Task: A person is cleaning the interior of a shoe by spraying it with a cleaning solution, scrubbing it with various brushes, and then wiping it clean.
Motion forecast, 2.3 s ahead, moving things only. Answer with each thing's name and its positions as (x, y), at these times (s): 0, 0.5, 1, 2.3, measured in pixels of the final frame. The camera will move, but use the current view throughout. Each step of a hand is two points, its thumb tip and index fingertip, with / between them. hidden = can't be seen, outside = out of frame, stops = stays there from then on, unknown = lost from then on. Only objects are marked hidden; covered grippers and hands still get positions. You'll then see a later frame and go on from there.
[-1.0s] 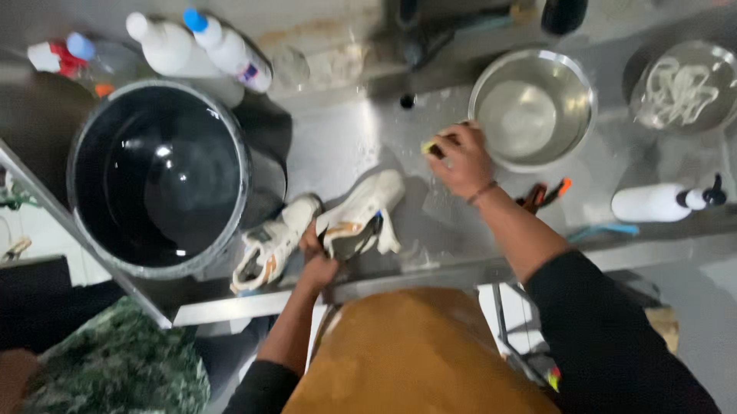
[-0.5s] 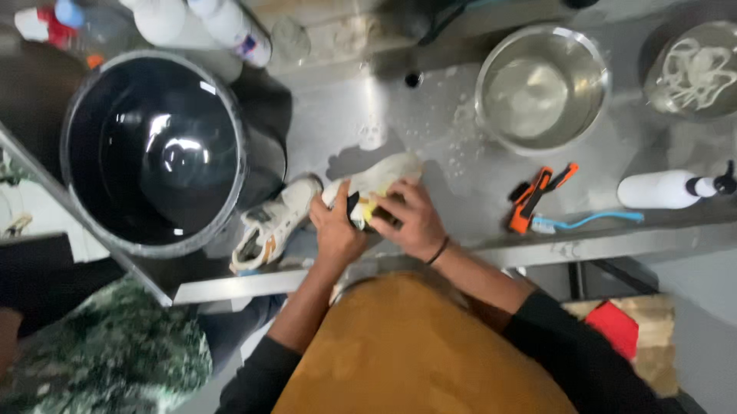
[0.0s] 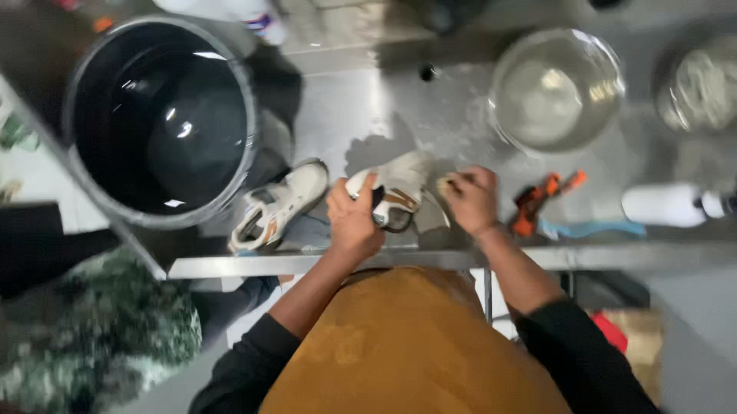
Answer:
white sneaker with tan stripe: (393, 191) (389, 182) (390, 171) (374, 169)
small yellow-bristled scrub brush: (449, 185) (523, 99) (414, 163) (542, 91)
left hand: (378, 216)/(370, 167) (374, 223)/(364, 163) (371, 212)/(366, 151) (342, 206)/(326, 164)
right hand: (435, 180)/(442, 170) (513, 105)/(524, 110) (411, 167)/(417, 161) (528, 87)/(538, 83)

